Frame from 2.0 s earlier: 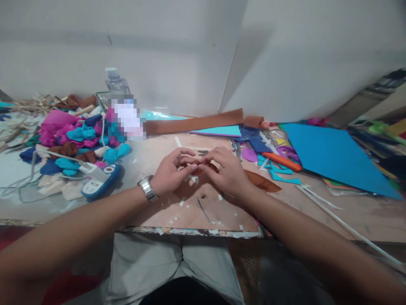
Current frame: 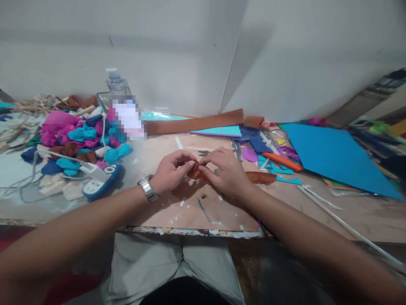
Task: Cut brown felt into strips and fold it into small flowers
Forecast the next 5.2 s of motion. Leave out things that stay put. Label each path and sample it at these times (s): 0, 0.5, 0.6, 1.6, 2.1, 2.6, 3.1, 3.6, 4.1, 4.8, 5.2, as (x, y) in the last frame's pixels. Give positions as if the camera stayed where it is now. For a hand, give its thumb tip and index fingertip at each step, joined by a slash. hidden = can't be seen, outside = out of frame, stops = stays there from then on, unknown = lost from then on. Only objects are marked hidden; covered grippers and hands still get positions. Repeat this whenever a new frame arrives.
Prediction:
brown felt strip for a flower: (195, 171) (198, 174) (198, 174) (203, 178) (205, 171) (205, 165) (203, 172) stops
left hand: (196, 161)/(196, 161) (199, 165)/(197, 163) (199, 165)/(198, 163) (200, 165)/(198, 154) (196, 160)/(191, 164) (194, 160)/(191, 162) (201, 168)/(198, 157) (198, 163)/(196, 160) (201, 167)/(197, 163) stops
right hand: (200, 167)/(200, 167) (201, 168)/(202, 169) (201, 167)/(202, 169) (201, 167)/(197, 165) (207, 159)/(207, 156) (209, 157)/(206, 156) (201, 167)/(196, 165) (199, 169)/(202, 167) stops

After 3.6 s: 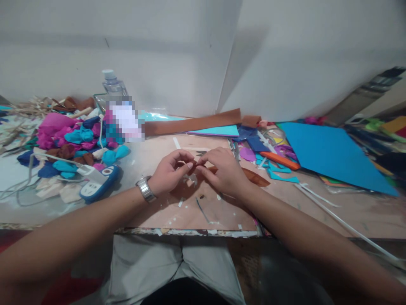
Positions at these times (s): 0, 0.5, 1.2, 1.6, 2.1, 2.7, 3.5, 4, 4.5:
left hand: (195, 163)/(193, 161) (198, 167)/(194, 164) (196, 165)/(195, 163) (198, 166)/(195, 163) (197, 166)/(195, 162) (196, 164)/(194, 162) (198, 166)/(194, 159) (200, 177)/(200, 164) (194, 170)/(196, 157)

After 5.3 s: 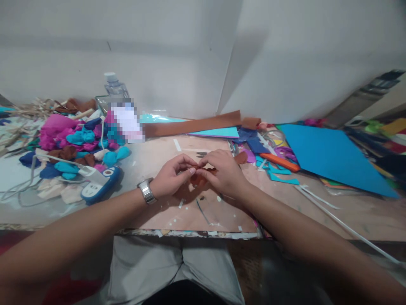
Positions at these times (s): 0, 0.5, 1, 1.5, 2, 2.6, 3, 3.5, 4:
brown felt strip for a flower: (199, 178) (198, 178) (197, 177) (197, 177) (197, 176) (197, 171) stops
left hand: (198, 170)/(197, 167) (199, 168)/(198, 167) (196, 165)/(197, 165) (198, 168)/(199, 164) (198, 168)/(199, 161) (199, 171)/(198, 157) (196, 178)/(199, 160) (198, 171)/(197, 158) (196, 164)/(194, 158)
right hand: (195, 171)/(200, 168) (194, 170)/(200, 168) (197, 170)/(200, 169) (197, 169)/(201, 170) (199, 168)/(201, 169) (198, 170)/(192, 167) (201, 164)/(199, 161) (199, 171)/(194, 168) (197, 169)/(199, 167)

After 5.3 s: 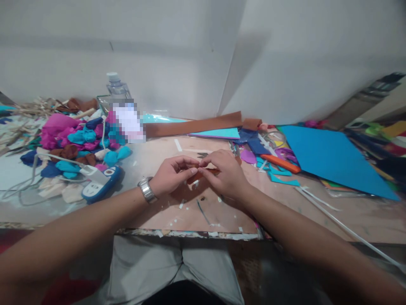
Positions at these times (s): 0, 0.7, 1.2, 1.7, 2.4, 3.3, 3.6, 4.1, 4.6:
left hand: (200, 169)/(200, 164) (198, 167)/(199, 167) (195, 167)/(198, 168) (197, 170)/(203, 156) (199, 182)/(203, 155) (200, 171)/(200, 160) (197, 165)/(197, 157) (197, 165)/(197, 165) (198, 166)/(197, 160)

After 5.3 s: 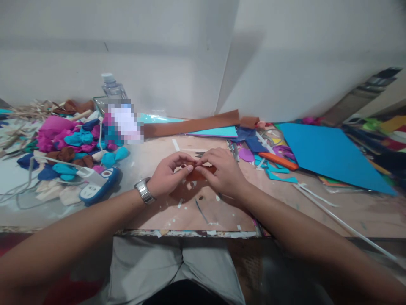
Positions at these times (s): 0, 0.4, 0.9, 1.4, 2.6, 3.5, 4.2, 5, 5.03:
left hand: (195, 167)/(194, 162) (194, 167)/(197, 157) (193, 169)/(196, 149) (188, 157)/(183, 159) (192, 164)/(190, 157) (192, 162)/(192, 163) (193, 165)/(193, 163) (192, 169)/(198, 162) (192, 169)/(198, 162)
right hand: (196, 168)/(198, 167) (195, 168)/(198, 167) (196, 170)/(189, 165) (199, 162)/(201, 157) (196, 167)/(196, 164) (196, 167)/(200, 169) stops

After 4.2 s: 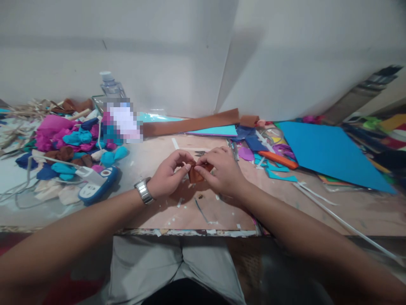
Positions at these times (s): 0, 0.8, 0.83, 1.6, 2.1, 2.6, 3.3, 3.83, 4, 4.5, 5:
left hand: (192, 164)/(192, 162) (192, 168)/(198, 161) (192, 168)/(198, 161) (196, 169)/(196, 153) (195, 165)/(194, 155) (193, 164)/(193, 165) (193, 167)/(199, 156) (200, 178)/(200, 158) (198, 182)/(201, 160) (193, 184)/(201, 162) (195, 168)/(196, 160)
right hand: (195, 168)/(198, 168) (196, 168)/(198, 168) (195, 168)/(198, 168) (197, 168)/(190, 165) (196, 171)/(192, 166) (196, 169)/(200, 170) (195, 171)/(187, 164) (198, 167)/(194, 166) stops

